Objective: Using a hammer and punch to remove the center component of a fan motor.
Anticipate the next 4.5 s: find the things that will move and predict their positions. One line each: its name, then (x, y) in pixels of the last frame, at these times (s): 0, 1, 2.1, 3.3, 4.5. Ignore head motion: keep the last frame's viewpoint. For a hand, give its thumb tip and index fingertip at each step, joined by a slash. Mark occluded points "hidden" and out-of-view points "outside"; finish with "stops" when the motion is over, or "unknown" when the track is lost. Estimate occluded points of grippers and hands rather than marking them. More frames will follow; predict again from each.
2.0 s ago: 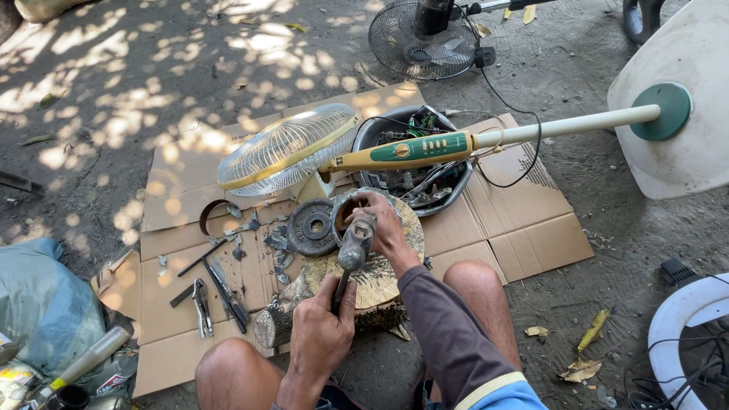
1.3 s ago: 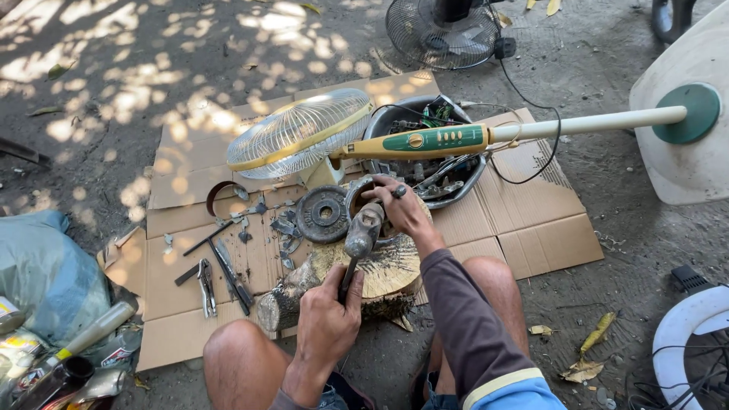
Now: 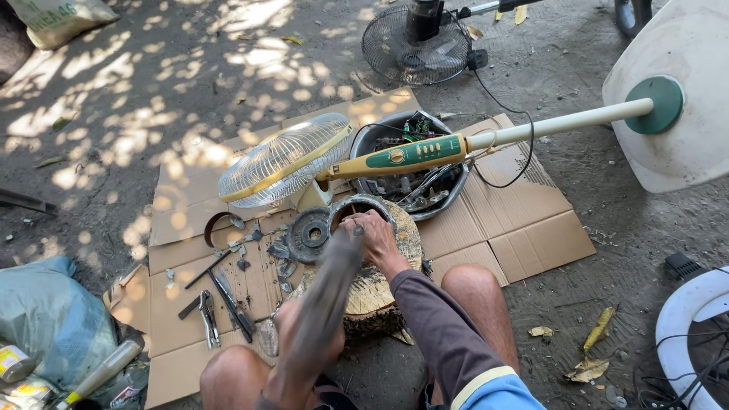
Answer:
ball-peen hammer: (326, 294) (315, 301) (331, 247) (357, 259) (350, 273)
steel punch: (357, 229) (356, 226) (371, 208) (370, 227) (364, 226)
round metal motor housing: (361, 224) (361, 224) (351, 227) (345, 226) (367, 223)
left hand: (330, 321)/(311, 330) (334, 319)/(305, 331) (341, 263)/(340, 273) (360, 272)/(359, 277) (357, 284)/(363, 287)
right hand: (348, 218)/(345, 227) (349, 218)/(345, 224) (394, 194)/(404, 224) (355, 221)/(373, 237) (350, 223)/(346, 227)

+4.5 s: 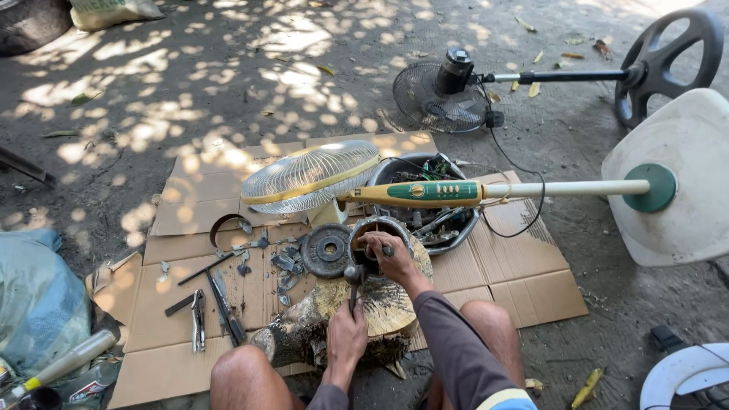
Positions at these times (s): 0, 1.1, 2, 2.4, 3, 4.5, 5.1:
ball-peen hammer: (353, 292) (359, 288) (346, 298) (366, 316) (335, 291) (358, 286) (360, 292)
steel punch: (379, 247) (377, 248) (379, 256) (382, 254) (388, 250) (425, 248) (422, 252)
round metal motor housing: (378, 244) (378, 244) (378, 244) (378, 244) (378, 244) (400, 257) (401, 266)
left hand: (359, 304)/(362, 308) (365, 309)/(364, 310) (353, 317)/(352, 315) (373, 339)/(374, 332) (349, 307)/(349, 310) (367, 299)/(366, 315) (369, 299)/(371, 304)
right hand: (368, 242)/(361, 245) (359, 240)/(361, 249) (363, 248)/(364, 250) (362, 251)/(360, 248) (373, 246)/(368, 238) (438, 234)/(436, 255) (440, 234)/(440, 256)

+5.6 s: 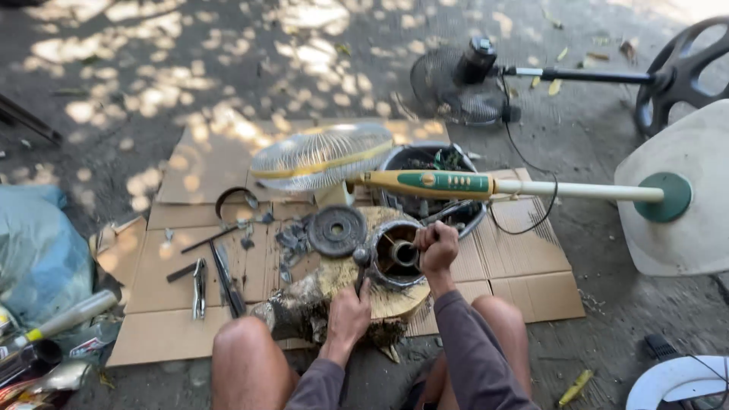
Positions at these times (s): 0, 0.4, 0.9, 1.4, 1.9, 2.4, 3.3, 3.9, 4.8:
ball-peen hammer: (360, 274) (375, 284) (365, 291) (350, 274) (364, 287) (362, 295) (400, 299) (351, 282) (361, 291)
steel punch: (424, 239) (408, 245) (419, 250) (415, 235) (430, 241) (423, 243) (428, 242) (416, 242) (392, 240)
round metal motor housing: (401, 252) (392, 255) (398, 263) (392, 250) (402, 244) (399, 247) (390, 247) (382, 242) (381, 246)
left hand: (372, 295)/(368, 314) (384, 293)/(379, 298) (380, 307)/(386, 304) (360, 286)/(364, 286) (367, 296)/(365, 297) (366, 302)/(365, 305) (401, 310)/(398, 319) (358, 288)/(359, 291) (366, 299)/(368, 308)
right hand: (441, 235)/(440, 255) (422, 232)/(417, 250) (432, 231)/(431, 252) (429, 216)/(430, 237) (437, 228)/(447, 252) (427, 228)/(436, 253) (431, 221)/(428, 240) (398, 226)/(401, 254) (375, 230)/(382, 254)

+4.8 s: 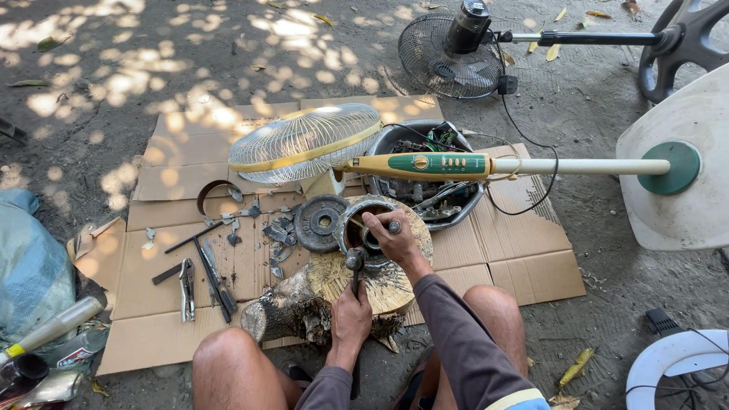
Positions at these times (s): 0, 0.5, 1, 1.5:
right hand: (364, 217)/(373, 242) (360, 228)/(360, 243) (364, 226)/(354, 238) (366, 220)/(354, 236)

